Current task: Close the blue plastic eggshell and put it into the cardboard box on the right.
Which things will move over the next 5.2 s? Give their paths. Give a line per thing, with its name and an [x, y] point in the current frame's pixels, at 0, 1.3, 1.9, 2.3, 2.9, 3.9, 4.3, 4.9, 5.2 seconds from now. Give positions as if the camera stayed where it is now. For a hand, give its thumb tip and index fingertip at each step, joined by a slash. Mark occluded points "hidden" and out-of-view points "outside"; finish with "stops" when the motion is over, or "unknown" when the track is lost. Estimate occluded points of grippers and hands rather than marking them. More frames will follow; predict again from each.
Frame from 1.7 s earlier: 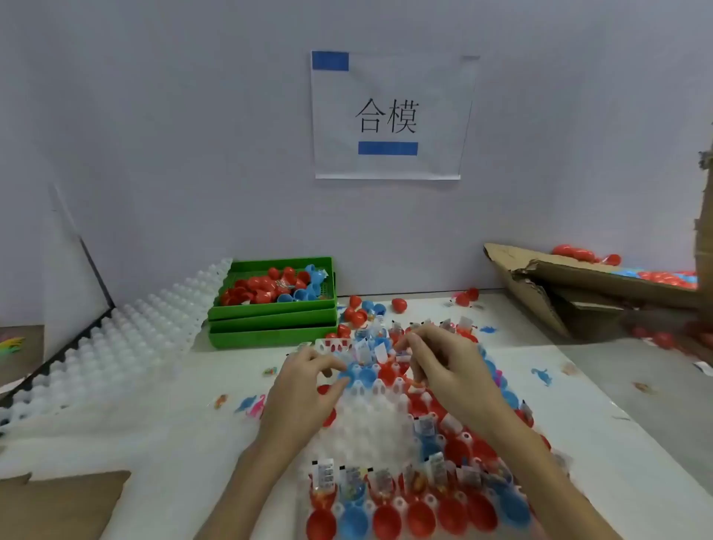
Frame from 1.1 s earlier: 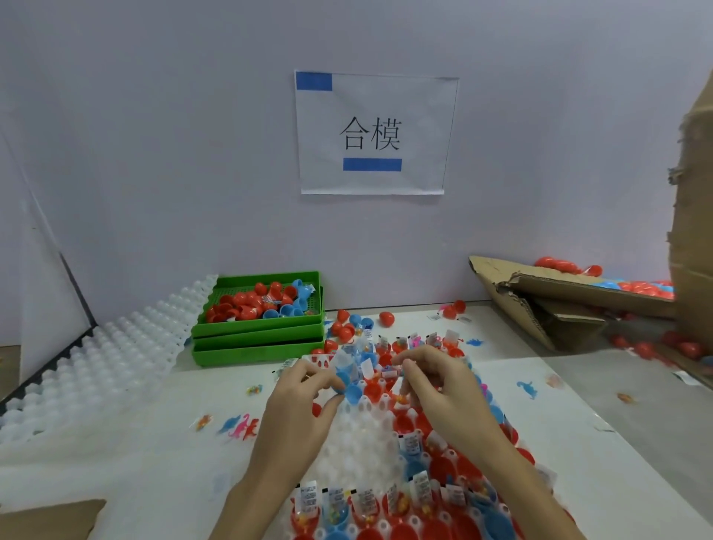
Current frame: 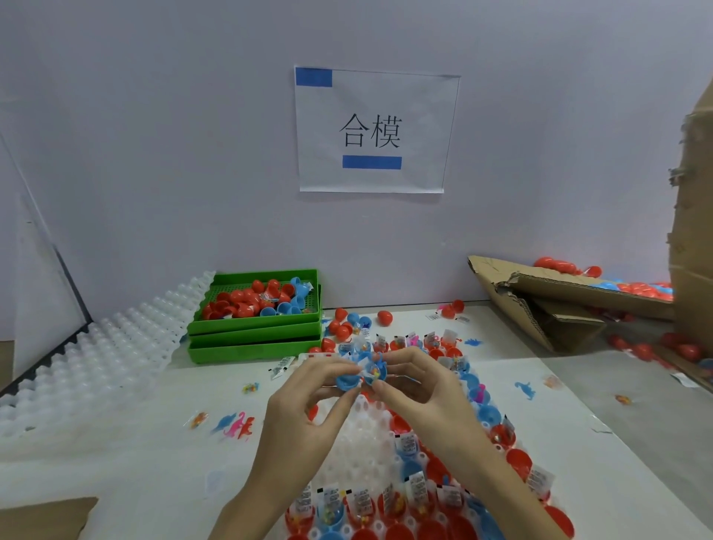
blue plastic eggshell: [361, 375] [358, 381] [363, 376] [361, 375] [359, 375] [359, 379] [368, 384] [373, 385] [373, 387]
left hand: [358, 392]/[361, 365] [359, 393]/[351, 360] [355, 385]/[357, 362] [357, 397]/[351, 355] [359, 398]/[350, 357] [363, 398]/[356, 361] [369, 409]/[360, 367] [375, 406]/[361, 373] [375, 414]/[360, 375]
right hand: [373, 384]/[375, 364] [366, 393]/[353, 362] [362, 389]/[365, 362] [367, 389]/[363, 357] [376, 380]/[367, 354] [371, 390]/[369, 351] [352, 400]/[361, 364] [347, 404]/[359, 369] [352, 399]/[357, 378]

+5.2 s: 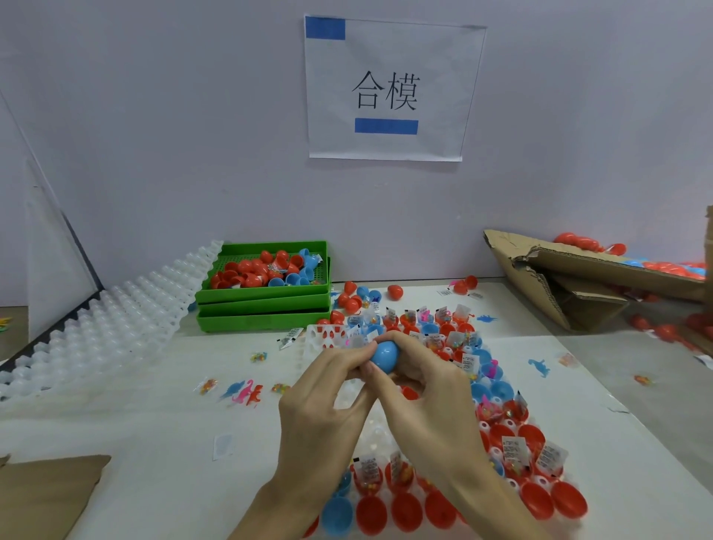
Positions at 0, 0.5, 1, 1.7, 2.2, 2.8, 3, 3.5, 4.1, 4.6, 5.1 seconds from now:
blue plastic eggshell: [384, 356] [374, 351] [376, 358] [384, 356] [376, 358] [373, 345] [374, 341] [369, 344] [380, 353] [379, 350] [374, 357]
left hand: [384, 385]/[370, 345] [385, 373]/[379, 325] [384, 368]/[377, 331] [344, 331]/[368, 319] [366, 347]/[373, 346] [373, 360]/[367, 327] [372, 358]/[364, 322] [370, 359]/[360, 323] [391, 367]/[381, 340] [368, 331]/[392, 343] [379, 350]/[379, 347]
right hand: [362, 369]/[368, 347] [373, 351]/[349, 326] [381, 347]/[338, 340] [361, 368]/[367, 332] [358, 379]/[371, 333] [385, 354]/[378, 328] [387, 351]/[381, 324] [375, 370]/[371, 314] [374, 374]/[381, 327] [366, 371]/[376, 323] [366, 377]/[368, 327]

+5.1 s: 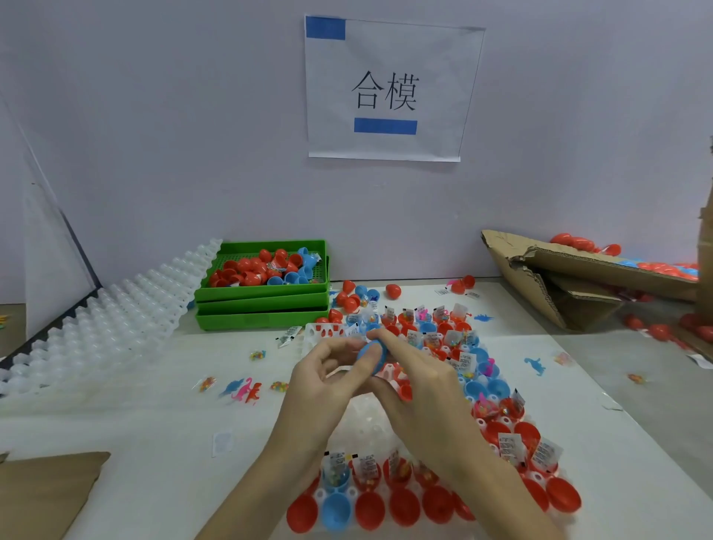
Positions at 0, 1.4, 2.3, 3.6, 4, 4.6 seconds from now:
blue plastic eggshell: [373, 355] [375, 350] [375, 347] [224, 258] stops
left hand: [378, 348]/[378, 345] [361, 339]/[398, 352] [376, 356]/[375, 341] [354, 351]/[358, 351] [370, 360]/[355, 361] [371, 370]/[360, 347]
right hand: [365, 375]/[367, 325] [368, 371]/[373, 328] [360, 373]/[378, 307] [408, 346]/[397, 328] [408, 348]/[395, 335] [386, 348]/[375, 327]

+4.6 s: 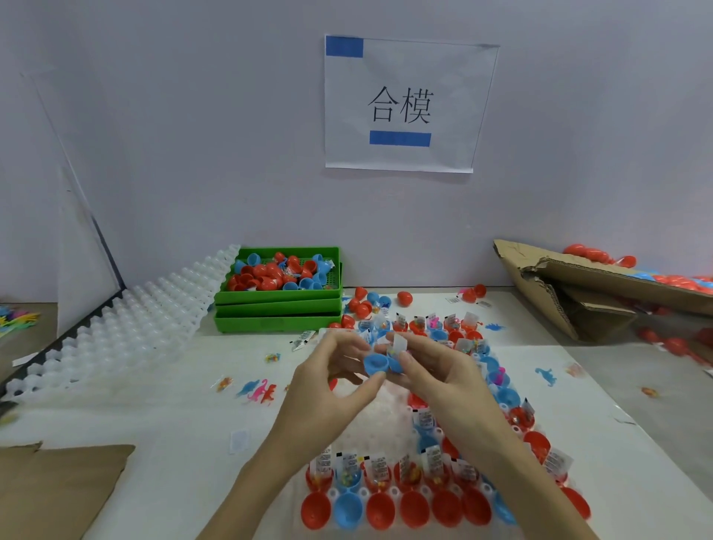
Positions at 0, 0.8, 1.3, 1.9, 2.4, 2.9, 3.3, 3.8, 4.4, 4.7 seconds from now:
left hand: [383, 375]/[373, 352] [371, 352]/[368, 342] [358, 362]/[362, 356] [366, 360]/[366, 343] [376, 372]/[374, 337] [377, 375]/[368, 339] [378, 381]/[370, 344] [384, 393]/[379, 353] [394, 377]/[390, 334] [389, 383]/[390, 345]
right hand: [399, 354]/[388, 333] [380, 370]/[380, 331] [380, 372]/[376, 347] [382, 366]/[379, 341] [387, 361]/[382, 339] [385, 365]/[384, 335] [363, 377]/[369, 346] [376, 377]/[371, 370] [389, 366]/[358, 341] [389, 357]/[351, 343]

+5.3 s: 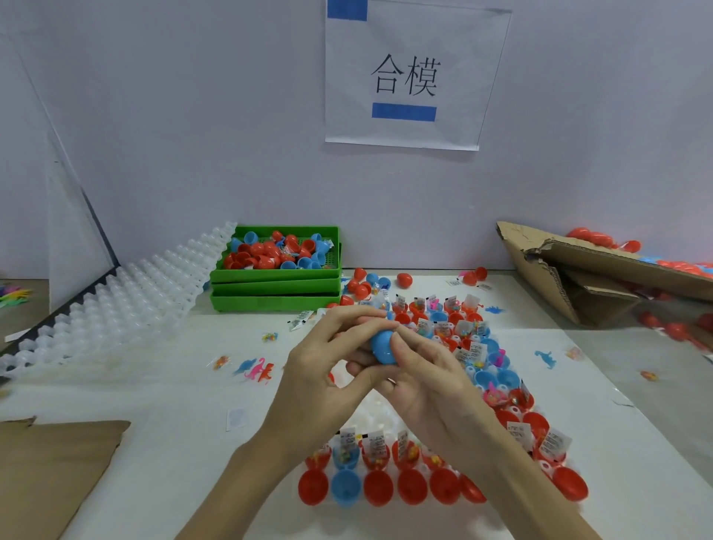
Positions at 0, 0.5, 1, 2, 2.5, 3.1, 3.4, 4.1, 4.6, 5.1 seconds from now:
blue plastic eggshell: [384, 347] [385, 347] [380, 346] [381, 334] [383, 336] [374, 331] [378, 331] [383, 343] [376, 335] [378, 332]
left hand: [387, 361]/[390, 320] [361, 321]/[376, 318] [368, 333]/[382, 341] [375, 334]/[386, 303] [376, 336]/[394, 320] [366, 326]/[360, 288] [349, 320]/[358, 304] [377, 355]/[377, 339] [376, 347]/[370, 328] [377, 343]/[372, 323]
right hand: [386, 334]/[353, 321] [361, 363]/[376, 327] [364, 361]/[372, 322] [376, 341]/[363, 304] [386, 336]/[368, 303] [372, 351]/[375, 302] [371, 357]/[382, 306] [377, 361]/[386, 333] [369, 358]/[378, 312] [372, 357]/[377, 303]

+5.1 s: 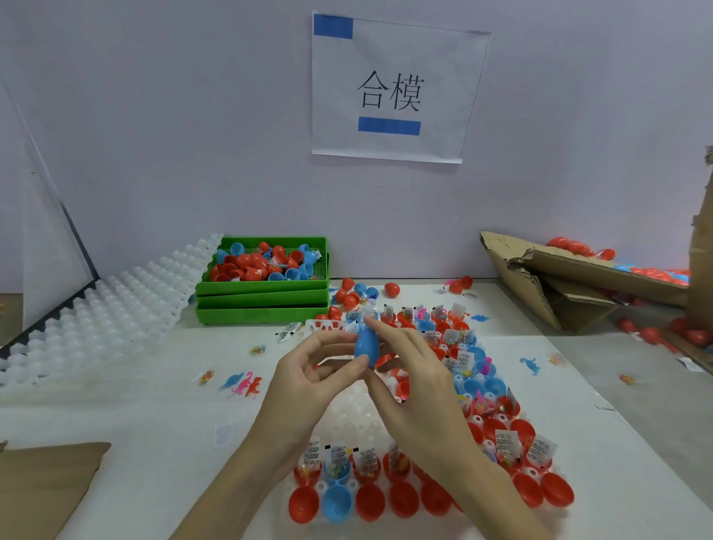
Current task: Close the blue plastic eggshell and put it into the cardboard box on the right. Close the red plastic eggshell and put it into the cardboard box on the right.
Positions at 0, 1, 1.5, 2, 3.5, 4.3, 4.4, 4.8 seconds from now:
blue plastic eggshell: [368, 344] [366, 347] [463, 246] hidden hidden hidden hidden hidden
red plastic eggshell: hidden hidden [379, 356] [379, 356] [379, 356] [376, 349] [376, 347] [362, 352]
left hand: [367, 355]/[361, 334] [363, 358]/[361, 341] [300, 320]/[333, 341] [302, 323]/[331, 354] [358, 367]/[356, 349] [357, 359]/[368, 337] [355, 357]/[366, 337] [365, 364]/[348, 324]
right hand: [361, 369]/[366, 315] [357, 371]/[369, 313] [463, 245]/[458, 245] [513, 228]/[512, 229] [401, 364]/[391, 359] [375, 362]/[380, 331] [377, 360]/[377, 335] [377, 364]/[366, 337]

